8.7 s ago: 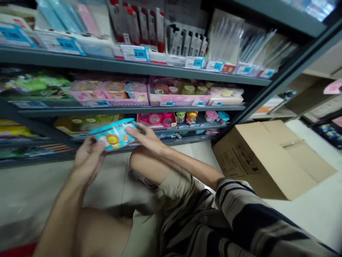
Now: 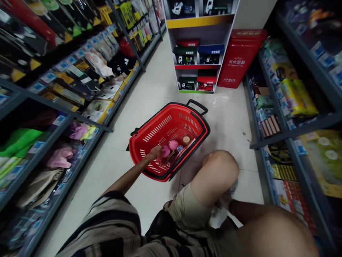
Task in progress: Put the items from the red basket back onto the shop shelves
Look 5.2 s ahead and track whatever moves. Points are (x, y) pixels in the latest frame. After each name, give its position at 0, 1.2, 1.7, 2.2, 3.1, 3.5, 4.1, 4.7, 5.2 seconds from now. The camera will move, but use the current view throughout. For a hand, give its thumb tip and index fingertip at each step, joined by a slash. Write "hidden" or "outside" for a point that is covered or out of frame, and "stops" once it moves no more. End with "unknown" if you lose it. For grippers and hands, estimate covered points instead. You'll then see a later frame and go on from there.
blue can-shaped container with silver lid: (180, 150) (177, 143) (207, 123) (338, 137) outside outside outside outside outside

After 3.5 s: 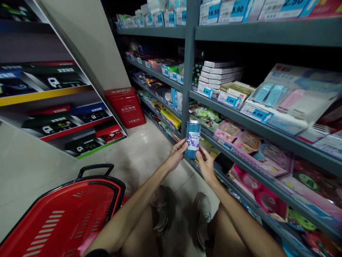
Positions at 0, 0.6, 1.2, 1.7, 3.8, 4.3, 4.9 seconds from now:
blue can-shaped container with silver lid: (193, 140) (194, 140) (194, 142) (193, 142) (203, 145) (203, 147) (202, 149)
left hand: (189, 143)/(191, 138) (190, 143)/(193, 138) (190, 145)/(193, 138) (190, 145)/(193, 141) (206, 151)/(203, 148) unknown
right hand: (197, 151)/(197, 144) (198, 151)/(197, 145) (198, 153)/(199, 146) (198, 153)/(199, 147) (197, 156)/(200, 153) unknown

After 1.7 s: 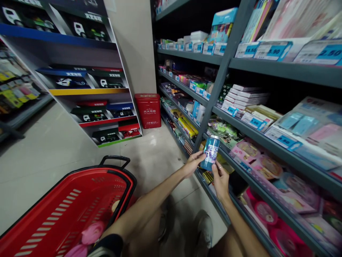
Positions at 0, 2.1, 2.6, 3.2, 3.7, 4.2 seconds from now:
blue can-shaped container with silver lid: (210, 153) (219, 158) (218, 160) (217, 162) (213, 163) (213, 159)
left hand: (208, 156)/(211, 153) (222, 165)/(219, 162) unknown

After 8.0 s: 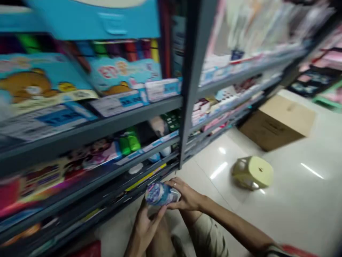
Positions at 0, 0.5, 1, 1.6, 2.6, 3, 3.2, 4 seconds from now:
blue can-shaped container with silver lid: (162, 195) (212, 250) (225, 244) (194, 196) (190, 179) (184, 176) stops
right hand: (166, 215)/(162, 186) (197, 234)/(199, 214) (200, 200)/(195, 189) (177, 180)/(176, 170) (176, 167)/(176, 158) (171, 165)/(171, 157) (171, 162)/(172, 155) (191, 194)/(191, 190)

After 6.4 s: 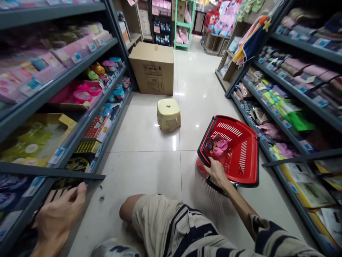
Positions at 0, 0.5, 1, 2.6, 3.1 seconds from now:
red shopping basket: (230, 152) (223, 167) (223, 167) hidden hidden
packaged table tennis paddle with orange balls: hidden (206, 160) (206, 162) (101, 201) (75, 194)
right hand: (204, 164)/(206, 159) (203, 165)/(199, 163) (209, 158)/(205, 160) unknown

